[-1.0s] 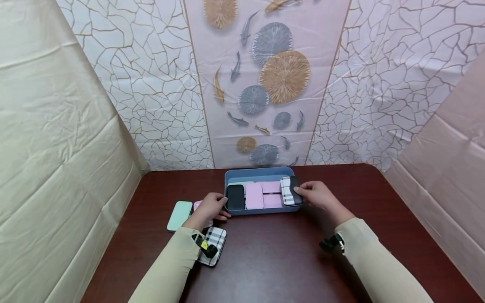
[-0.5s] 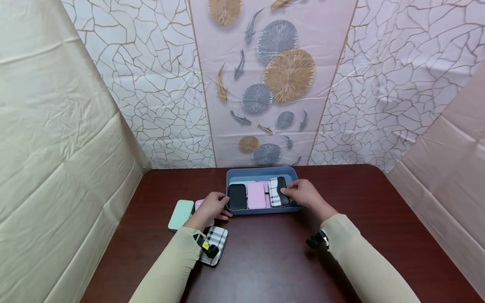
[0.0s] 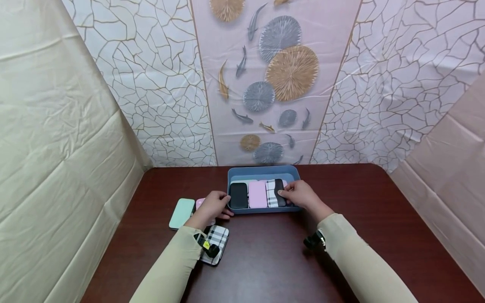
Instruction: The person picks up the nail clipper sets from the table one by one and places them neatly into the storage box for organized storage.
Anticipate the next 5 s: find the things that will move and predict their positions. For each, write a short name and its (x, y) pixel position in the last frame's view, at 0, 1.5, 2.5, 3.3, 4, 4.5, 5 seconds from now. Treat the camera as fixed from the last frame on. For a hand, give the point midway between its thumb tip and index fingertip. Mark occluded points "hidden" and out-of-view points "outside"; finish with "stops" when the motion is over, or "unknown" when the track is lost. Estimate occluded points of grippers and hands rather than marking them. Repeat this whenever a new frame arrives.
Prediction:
white plaid nail clipper case: (215, 244) (215, 244) (224, 246) (275, 246) (287, 252) (289, 253) (301, 198)
right hand: (286, 193) (235, 233) (228, 236) (281, 243) (292, 247) (296, 245) (310, 194)

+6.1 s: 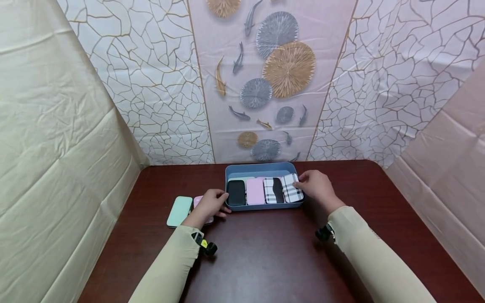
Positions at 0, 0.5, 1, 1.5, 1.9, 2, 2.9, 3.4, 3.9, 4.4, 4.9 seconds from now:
left hand: (234, 194) (234, 193) (234, 194) (234, 194) (234, 194) (234, 194) (234, 194) (234, 193) (237, 205) (243, 216) (235, 210)
right hand: (301, 182) (303, 183) (304, 184) (305, 183) (306, 183) (307, 183) (309, 196) (309, 197) (308, 190) (308, 183) (311, 184)

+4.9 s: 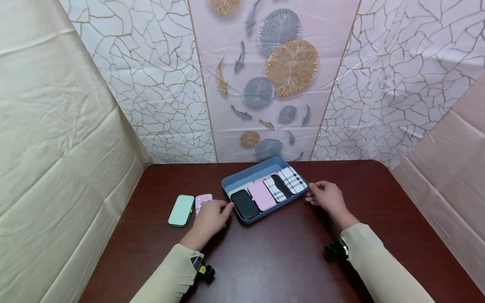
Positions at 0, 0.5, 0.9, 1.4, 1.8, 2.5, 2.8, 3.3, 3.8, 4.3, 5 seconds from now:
pink cartoon nail clipper case: (203, 206) (207, 208) (207, 207) (208, 206) (210, 203) (222, 184) (235, 178) (240, 180) stops
left hand: (236, 210) (213, 203) (216, 205) (219, 206) (215, 203) (226, 187) (239, 182) (243, 182) (244, 182) (244, 183) (241, 187)
right hand: (313, 185) (304, 200) (294, 209) (286, 204) stops

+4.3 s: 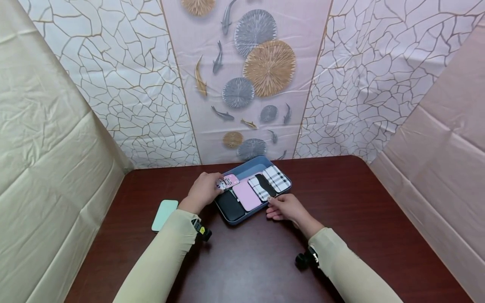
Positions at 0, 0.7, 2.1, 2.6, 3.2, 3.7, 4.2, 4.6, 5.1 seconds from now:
left hand: (229, 184) (226, 189) (222, 191) (222, 191) (221, 188) (221, 188) (221, 188) (207, 186) (185, 197)
right hand: (273, 202) (272, 202) (236, 178) (236, 174) (236, 175) (236, 176) (236, 175) (243, 167) (284, 166)

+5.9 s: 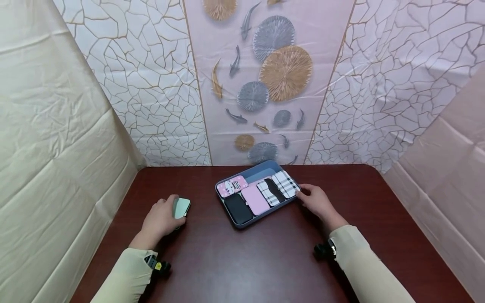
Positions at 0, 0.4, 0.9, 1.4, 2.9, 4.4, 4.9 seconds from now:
mint green nail clipper case: (179, 210) (187, 203) (217, 203) (240, 208) (258, 179) (257, 184) (257, 184)
blue storage box: (258, 194) (257, 196) (255, 201) stops
left hand: (187, 206) (194, 200) (222, 204) (247, 209) (218, 193) stops
right hand: (301, 189) (302, 195) (299, 206) (298, 207) (275, 176) (274, 185) (274, 183)

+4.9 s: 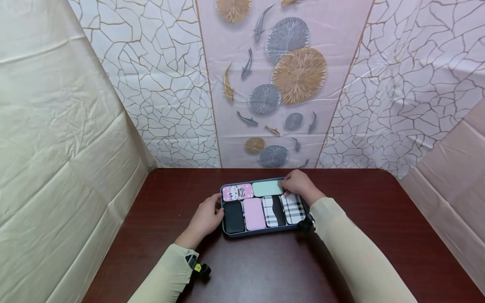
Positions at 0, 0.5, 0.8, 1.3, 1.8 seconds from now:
right hand: (285, 186) (302, 184) (305, 200) stops

